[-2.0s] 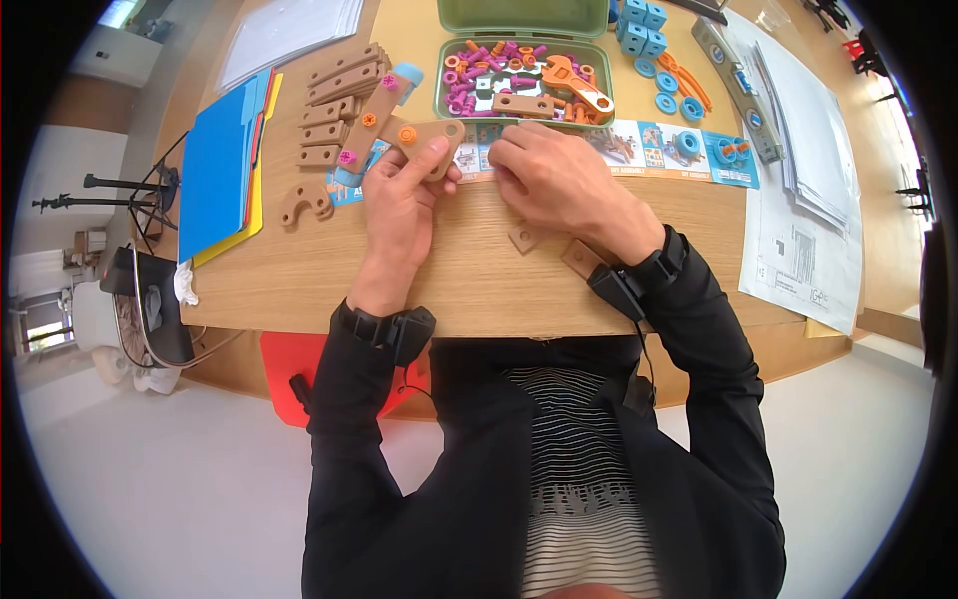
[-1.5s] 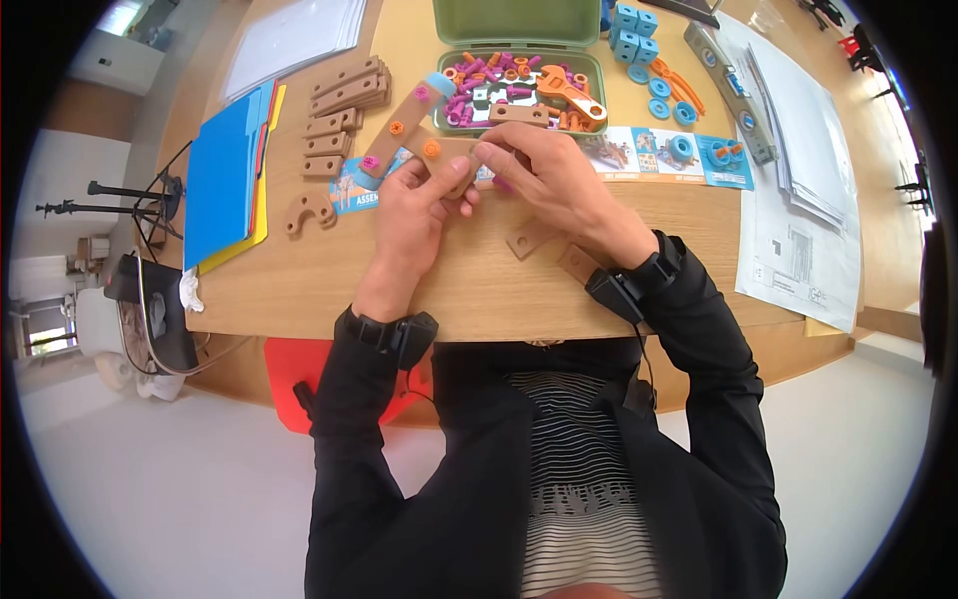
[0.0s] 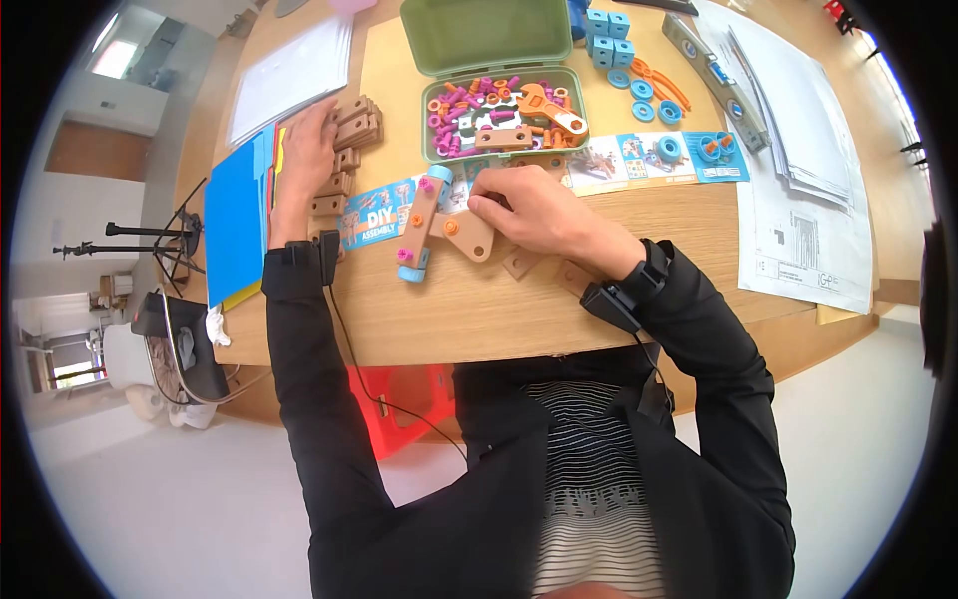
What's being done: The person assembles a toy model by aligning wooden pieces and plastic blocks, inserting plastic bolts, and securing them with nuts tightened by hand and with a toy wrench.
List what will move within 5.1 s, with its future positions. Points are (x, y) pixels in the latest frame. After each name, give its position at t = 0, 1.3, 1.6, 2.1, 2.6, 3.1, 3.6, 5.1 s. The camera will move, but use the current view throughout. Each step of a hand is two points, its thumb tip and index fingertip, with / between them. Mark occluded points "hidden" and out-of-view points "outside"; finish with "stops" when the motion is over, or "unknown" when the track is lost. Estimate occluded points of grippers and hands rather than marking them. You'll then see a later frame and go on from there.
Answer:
toy assembly with triangular wooden plate and blue blocks: (448, 228) (448, 228) (448, 228) (448, 228) (456, 243) (437, 232) (421, 209) (388, 177)
long wooden strip with holes: hidden (418, 193) (457, 208) (494, 209) (521, 223) (512, 203) (518, 243) (469, 211)
long wooden strip with holes: hidden (436, 214) (482, 239) (532, 223) (558, 241) (580, 248) stops
left hand: (331, 123)/(333, 99) (416, 210)/(415, 181) (459, 223)/(456, 192) (469, 269)/(459, 283) (483, 254)/(463, 275) (448, 242)/(447, 257) (421, 223)/(431, 232) (416, 196)/(428, 190)
right hand: (475, 202)/(481, 203) (485, 217)/(479, 205) (463, 210)/(463, 202) (497, 194)/(509, 194) (521, 211)/(546, 202) (509, 201)/(512, 195) (495, 231)/(485, 229) (502, 210)/(502, 196)

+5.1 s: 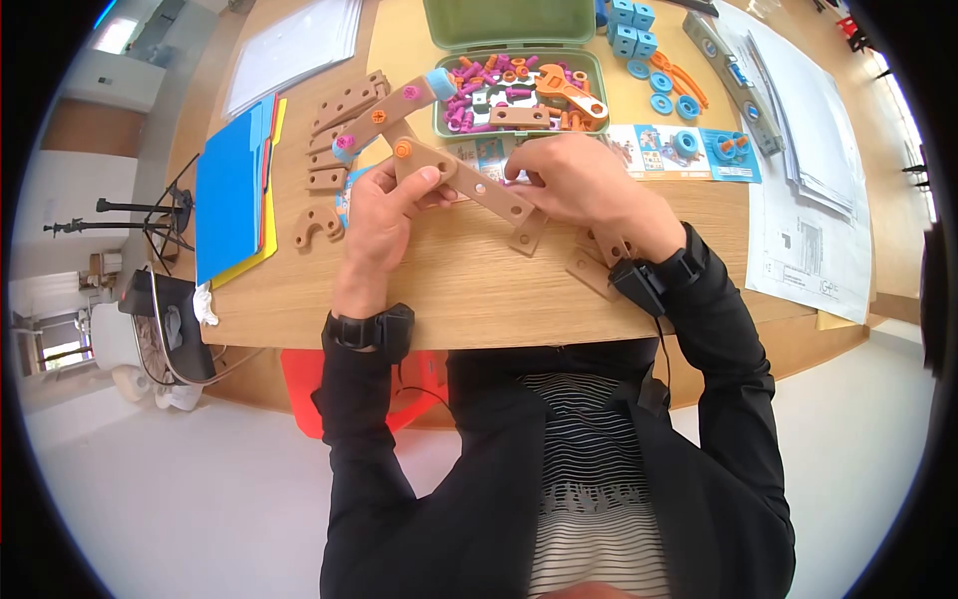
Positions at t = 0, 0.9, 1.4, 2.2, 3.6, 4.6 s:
toy assembly with triangular wooden plate and blue blocks: (401, 147) (415, 158) (423, 162) (421, 167) (372, 150) (380, 151)
long wooden strip with holes: (482, 190) (506, 200) (512, 202) hidden (456, 174) (465, 183)
purple plastic bolt: hidden (476, 161) (471, 170) (464, 185) (412, 161) (421, 165)
left hand: (427, 170)/(439, 165) (449, 184)/(463, 174) (457, 188)/(467, 174) (454, 189)/(465, 174) (405, 162)/(420, 156) (411, 167)/(427, 159)
right hand: (516, 191)/(516, 177) (483, 151)/(475, 165) (483, 157)/(483, 184) (474, 186)/(487, 187) (569, 91)/(564, 85) (567, 121)/(551, 125)

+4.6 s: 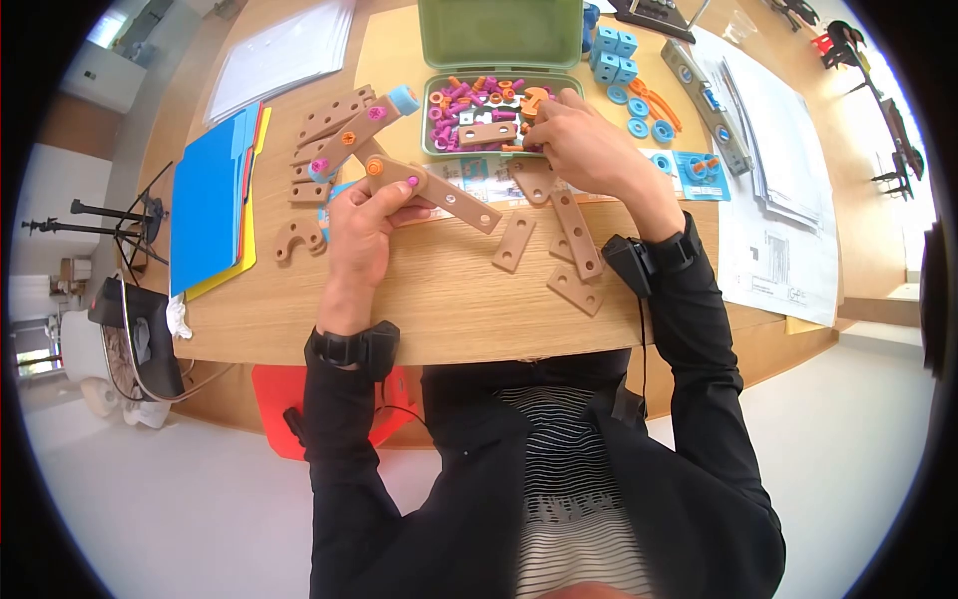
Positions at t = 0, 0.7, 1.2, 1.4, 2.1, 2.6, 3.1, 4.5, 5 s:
toy assembly with triangular wooden plate and blue blocks: (373, 165) (387, 164) (399, 167) (404, 169) (415, 169) (414, 168) (414, 168) (400, 164) (401, 162)
long wooden strip with holes: (454, 201) (464, 205) (476, 214) hidden hidden hidden hidden (475, 198) (480, 188)
purple plastic bolt: (412, 181) (426, 184) (438, 190) (443, 192) (451, 194) (449, 197) (448, 198) (438, 179) (442, 173)
left hand: (402, 183)/(416, 176) (416, 187)/(431, 181) (431, 190)/(442, 186) (434, 193)/(446, 188) (435, 190)/(451, 186) (434, 191)/(450, 187) (436, 192)/(452, 189) (424, 183)/(442, 180) (418, 180)/(441, 172)
right hand: (551, 143)/(534, 147) (552, 151)/(546, 149) (491, 173)/(480, 166) (455, 198)/(447, 188) (459, 205)/(447, 187) (459, 203)/(460, 188) (458, 205)/(461, 188) (476, 178)/(480, 159) (463, 203)/(463, 161)

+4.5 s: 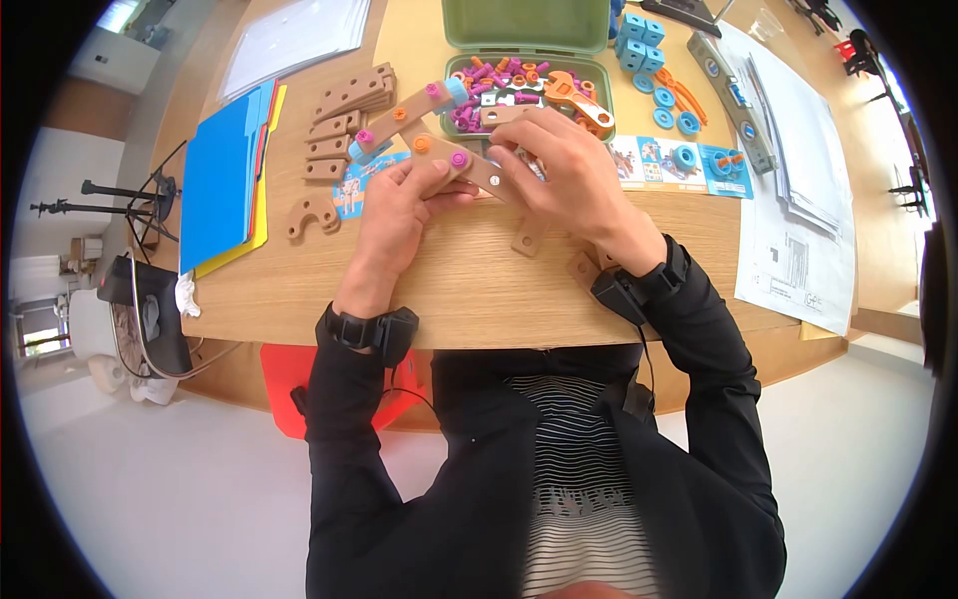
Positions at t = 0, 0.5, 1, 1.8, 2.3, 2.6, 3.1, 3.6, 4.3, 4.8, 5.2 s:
long wooden strip with holes: (495, 180) (502, 170) (503, 167) (504, 165) (499, 166) (512, 156) (501, 122) (508, 122) (521, 126) (522, 126) (509, 115)
long wooden strip with holes: hidden hidden hidden hidden (600, 223) (604, 227) (564, 258) (499, 219) (492, 211) (491, 206) (484, 192)
purple plastic bolt: (458, 159) (462, 153) (473, 151) (466, 150) (457, 148) (465, 143) (454, 122) (461, 123) (474, 127) (476, 127) (462, 120)
left hand: (443, 162)/(462, 160) (437, 159)/(461, 152) (431, 161)/(463, 149) (428, 162)/(459, 151) (420, 161)/(453, 152) (431, 157)/(458, 148) (427, 149)/(454, 132) (431, 152)/(459, 132) (445, 161)/(464, 146) (445, 158)/(461, 149) (438, 156)/(449, 143)
right hand: (497, 159)/(503, 139) (483, 184)/(485, 141) (486, 177)/(482, 133) (498, 155)/(499, 122) (584, 182)/(615, 176) (586, 205)/(614, 190) (522, 235)/(555, 227) (480, 187)/(485, 203) (481, 181)/(471, 182) (478, 176)/(481, 172) (479, 182)/(474, 177)

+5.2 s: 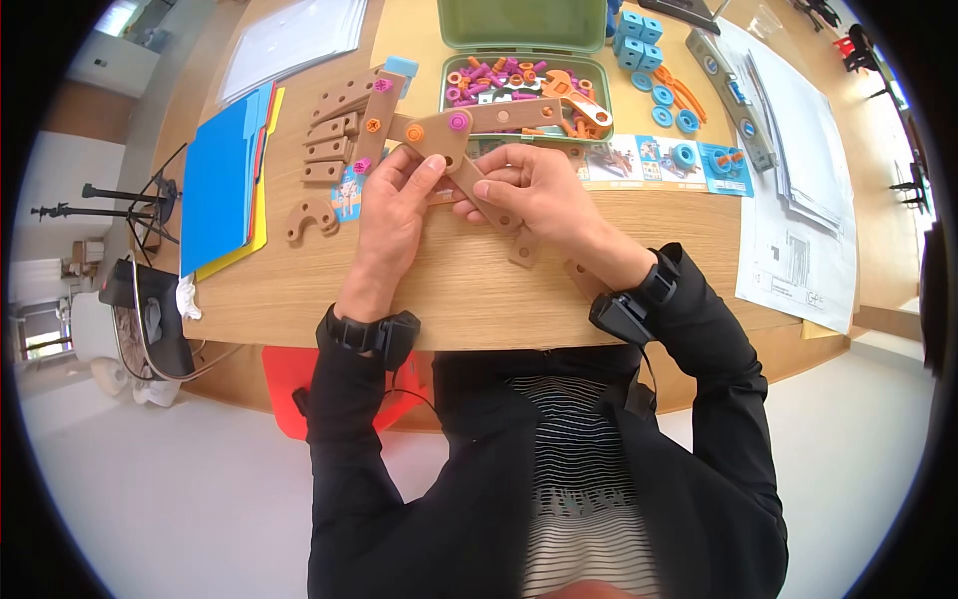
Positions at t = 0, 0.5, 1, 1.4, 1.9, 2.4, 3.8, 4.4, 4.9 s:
toy assembly with triangular wooden plate and blue blocks: (412, 132) (384, 130) (364, 130) (366, 129) (369, 128) hidden (369, 129) stops
long wooden strip with holes: (506, 115) (473, 93) (449, 81) (452, 83) (453, 86) hidden (457, 85) stops
long wooden strip with holes: (481, 193) (458, 174) (449, 169) (448, 170) (450, 171) hidden (448, 172) stops
purple plastic bolt: (458, 121) (425, 109) (401, 105) (403, 105) (407, 106) hidden (407, 105) stops
left hand: (434, 158)/(446, 145) (416, 150)/(426, 141) (395, 148)/(403, 138) stops
right hand: (476, 183)/(471, 178) (477, 169)/(471, 172) (540, 106)/(530, 87) (536, 115)/(524, 98) (528, 119)/(528, 109) (541, 121)/(538, 114) (516, 104)/(504, 85) (535, 107)/(521, 103) (520, 113)/(524, 108)

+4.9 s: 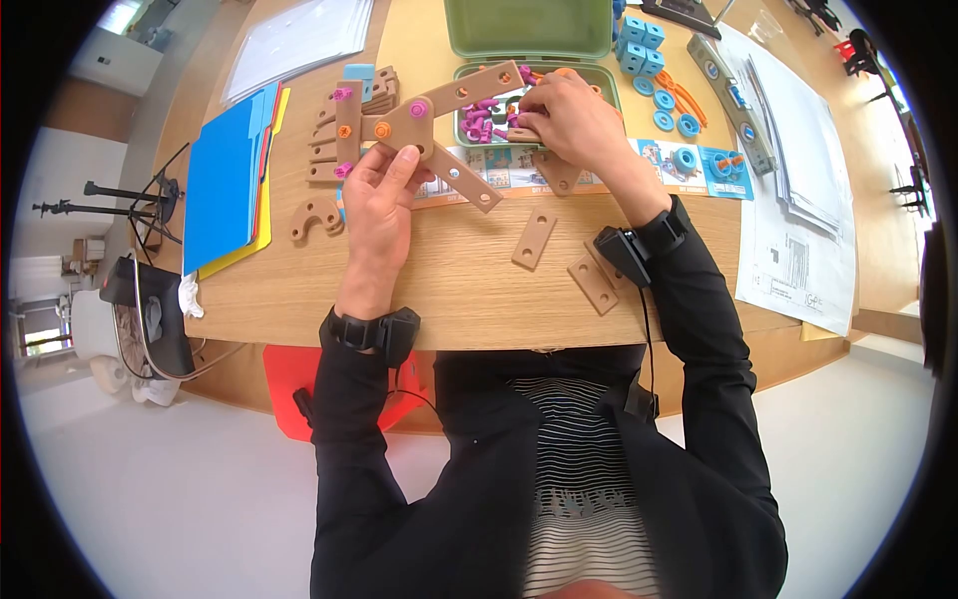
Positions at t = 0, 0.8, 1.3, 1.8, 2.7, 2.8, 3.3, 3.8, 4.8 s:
toy assembly with triangular wooden plate and blue blocks: (379, 130) (378, 131) (381, 133) (383, 129) (400, 129) (423, 132) (434, 132) (409, 122) (419, 123)
long wooden strip with holes: (467, 90) (467, 90) (466, 102) (470, 114) (494, 120) (524, 133) (528, 133) (501, 143) (515, 151)
long wooden strip with holes: (457, 175) (456, 174) (457, 178) (459, 182) (466, 186) (489, 214) (483, 203) (475, 190) (482, 200)
purple plastic bolt: (419, 109) (419, 110) (417, 112) (423, 112) (443, 119) (468, 129) (462, 128) (455, 128) (463, 131)
purple plastic bolt: hidden hidden (519, 115) (524, 158) (462, 172) (452, 166) (443, 162) (434, 157) (442, 162)
left hand: (408, 151)/(416, 139) (409, 150)/(418, 139) (412, 150)/(422, 150) (411, 151)/(421, 150) (423, 156)/(431, 153) (438, 163)/(448, 157) (443, 166)/(455, 155) (423, 160)/(433, 145) (427, 165)/(441, 146)
right hand: (524, 117)/(528, 112) (551, 113)/(542, 104) (525, 117)/(526, 106) (522, 156)/(522, 145) (470, 188)/(474, 174) (463, 177)/(472, 164) (473, 178)/(460, 161) (527, 92)/(525, 73) (478, 170)/(470, 155)

